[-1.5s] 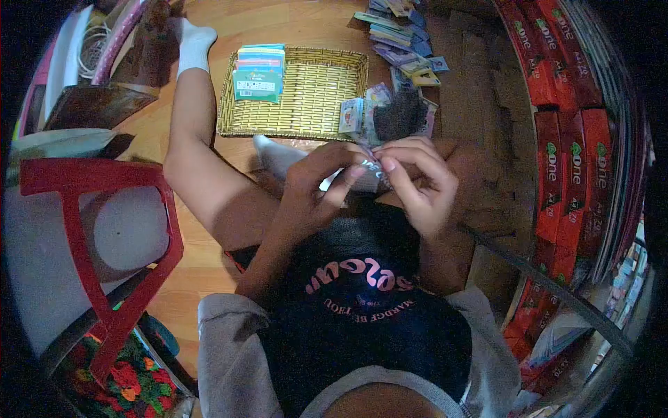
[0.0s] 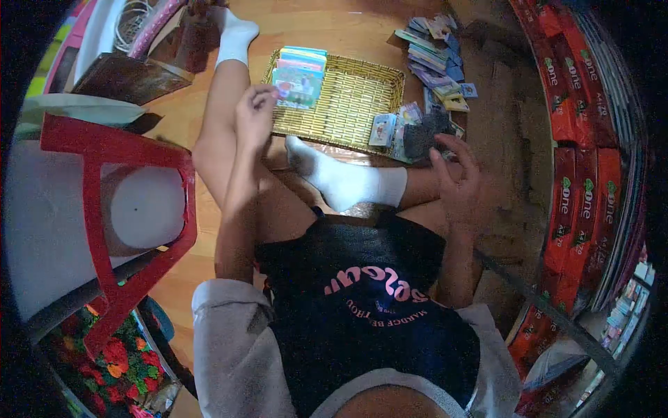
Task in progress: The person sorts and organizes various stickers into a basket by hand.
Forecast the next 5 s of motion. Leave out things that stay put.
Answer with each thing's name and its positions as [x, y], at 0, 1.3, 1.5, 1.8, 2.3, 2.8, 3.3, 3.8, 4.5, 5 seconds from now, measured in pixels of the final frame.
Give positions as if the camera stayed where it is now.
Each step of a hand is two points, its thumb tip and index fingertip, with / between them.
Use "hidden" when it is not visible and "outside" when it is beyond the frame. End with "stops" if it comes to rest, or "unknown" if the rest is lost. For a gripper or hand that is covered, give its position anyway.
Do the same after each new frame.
small light blue cartoon sticker pack: [382, 130] [382, 130] [382, 130] [382, 130] [382, 130] [382, 130] [382, 130] [387, 128] [379, 121] [375, 83]
left hand: [278, 94]/[277, 89] [278, 90]/[272, 92] [281, 92]/[273, 90] [291, 110]/[287, 114] [297, 112]/[287, 105] [302, 109]/[296, 104] [329, 110]/[324, 103] [392, 140]/[377, 122] [378, 130]/[367, 135] [381, 82]/[383, 88]

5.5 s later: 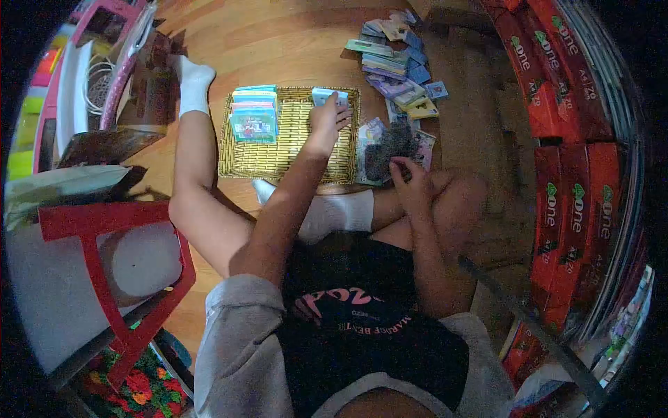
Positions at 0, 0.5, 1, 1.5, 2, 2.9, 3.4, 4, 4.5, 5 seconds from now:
dark gray cloth: [388, 152] [388, 152] [388, 152] [388, 152] [390, 149] [358, 174] [405, 170] [366, 182] [370, 175] [374, 164]
blue-purple sticker pack: hidden [389, 87] [389, 87] [383, 82] [384, 91] [342, 164] [349, 167] [341, 169] [334, 170] [340, 178]
left hand: [337, 93]/[341, 101] [344, 95]/[345, 101] [386, 99]/[375, 93] [387, 106]/[384, 90] [356, 97]/[354, 92] [333, 191]/[336, 183] [320, 176]/[324, 163] [341, 189]/[332, 159] [337, 189]/[321, 158] [332, 182]/[329, 174]
right hand: [392, 166]/[395, 160] [391, 164]/[395, 159] [390, 165]/[392, 161] [390, 162]/[393, 158] [385, 176]/[388, 149] [342, 179]/[379, 146] [429, 163]/[408, 144] [359, 190]/[356, 160] [356, 178]/[363, 157] [360, 171]/[382, 151]

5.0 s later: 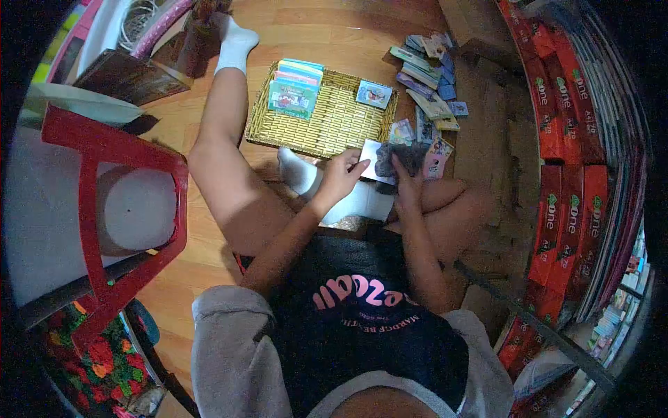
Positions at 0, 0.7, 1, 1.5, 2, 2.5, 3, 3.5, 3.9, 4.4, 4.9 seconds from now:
dark gray cloth: [400, 159] [413, 157] [408, 163] [406, 163] [401, 161] stops
blue-purple sticker pack: [375, 161] [383, 161] [346, 118] [345, 83] [346, 82] [293, 92] [286, 113] [289, 111] stops
left hand: [369, 162]/[364, 156] [370, 161]/[368, 158] [331, 119]/[322, 108] [333, 85]/[326, 80] [344, 85]/[325, 69] [278, 91]/[273, 91] [276, 104]/[250, 92] [306, 128]/[271, 94] [305, 125]/[267, 93] [308, 123]/[275, 88] [305, 126]/[272, 91]
right hand: [392, 159]/[410, 148] [410, 152]/[413, 147] [414, 151]/[415, 148] [409, 153]/[417, 149] [402, 152]/[411, 147] stops

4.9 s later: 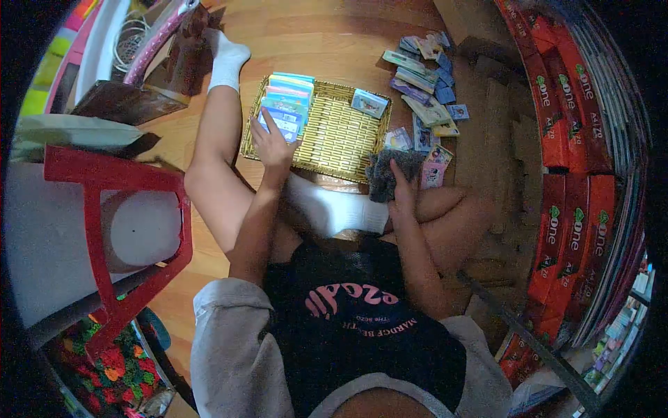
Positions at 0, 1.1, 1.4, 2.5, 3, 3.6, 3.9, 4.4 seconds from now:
small light blue cartoon sticker pack: [368, 103] [367, 104] [367, 105] [401, 111] stops
dark gray cloth: [394, 173] [393, 173] [393, 169] [323, 166] [329, 164] [322, 184] [293, 148] [324, 162]
pale yellow-green cartoon sticker pack: [427, 110] [427, 110] [427, 110] [425, 109] [428, 125] [325, 147] [339, 168] [336, 178]
left hand: [298, 141]/[262, 110] [382, 110]/[349, 84] [385, 109]/[349, 79] [305, 151]/[320, 153] [312, 148]/[325, 145] [300, 150]/[327, 145] [265, 142]/[289, 130] [326, 158]/[334, 151]
right hand: [392, 161]/[404, 154] [395, 163]/[405, 160] [395, 161]/[398, 157] [417, 116]/[437, 101] [431, 139]/[430, 132] [327, 183]/[330, 154] [341, 199]/[345, 166] [332, 194]/[339, 154]

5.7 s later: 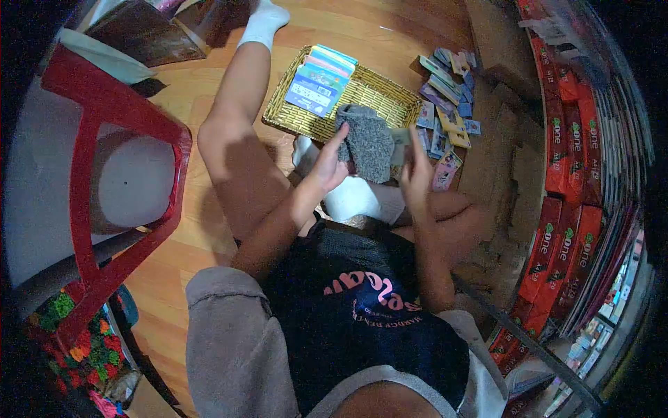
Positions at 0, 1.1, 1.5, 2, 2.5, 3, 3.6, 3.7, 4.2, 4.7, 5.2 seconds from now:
dark gray cloth: [365, 142] [361, 185] [360, 183] [357, 184] [354, 183] [354, 183] [358, 180] [359, 180] [365, 165] stops
pale yellow-green cartoon sticker pack: [400, 146] [307, 101] [315, 95] [310, 98] [309, 95] [309, 94] [313, 89] stops
sky blue sticker pack: hidden hidden hidden hidden hidden hidden hidden hidden [446, 86] [443, 87] [451, 104]
left hand: [345, 124]/[363, 122] [357, 155]/[356, 158] [354, 151]/[353, 155] [360, 148]/[360, 152] [360, 143]/[362, 149] [353, 142]/[358, 148] [352, 141]/[357, 146] [354, 145]/[357, 152] [364, 144]/[364, 148] stops
right hand: [410, 158]/[413, 126] [329, 106]/[330, 94] [337, 108]/[341, 100] [334, 112]/[338, 92] [331, 107]/[334, 84] [330, 104]/[337, 83] [331, 98]/[339, 76] [328, 99]/[340, 76] [375, 82]/[397, 66] [447, 99]/[457, 92] [465, 123]/[468, 122]

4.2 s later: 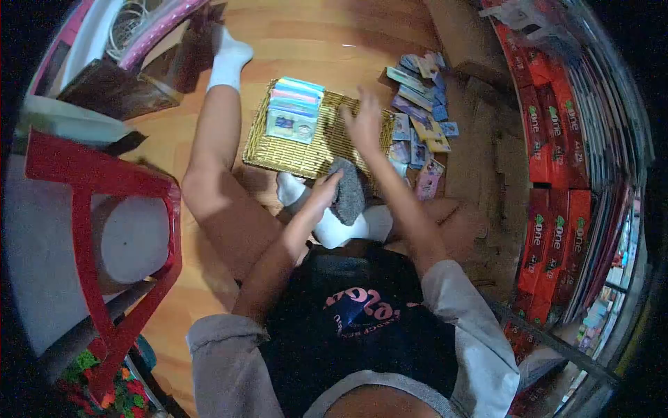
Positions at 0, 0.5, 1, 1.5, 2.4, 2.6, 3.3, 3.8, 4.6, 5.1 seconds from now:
dark gray cloth: [348, 191] [349, 189] [350, 190] [344, 188] [346, 202] [331, 177] [335, 174] [333, 164] [331, 178] [333, 168]
sky blue sticker pack: [414, 98] [413, 96] [422, 115] [361, 171] [351, 169] [348, 180] [354, 178] [353, 179] [346, 175] [362, 169]
left hand: [343, 171]/[344, 173] [341, 170]/[343, 171] [340, 170]/[343, 172] [335, 167]/[343, 167] [339, 172]/[350, 171] [324, 163]/[341, 160] [320, 160]/[340, 157] [320, 159]/[341, 155] [325, 162]/[345, 159] [316, 159]/[338, 152]
right hand: [343, 108]/[363, 87] [420, 107]/[428, 97] [439, 130]/[442, 128] [378, 186]/[379, 176] [344, 188]/[367, 161] [345, 201]/[364, 169] [353, 199]/[367, 168] [351, 200]/[364, 170] [339, 207]/[339, 180] [352, 191]/[357, 169]

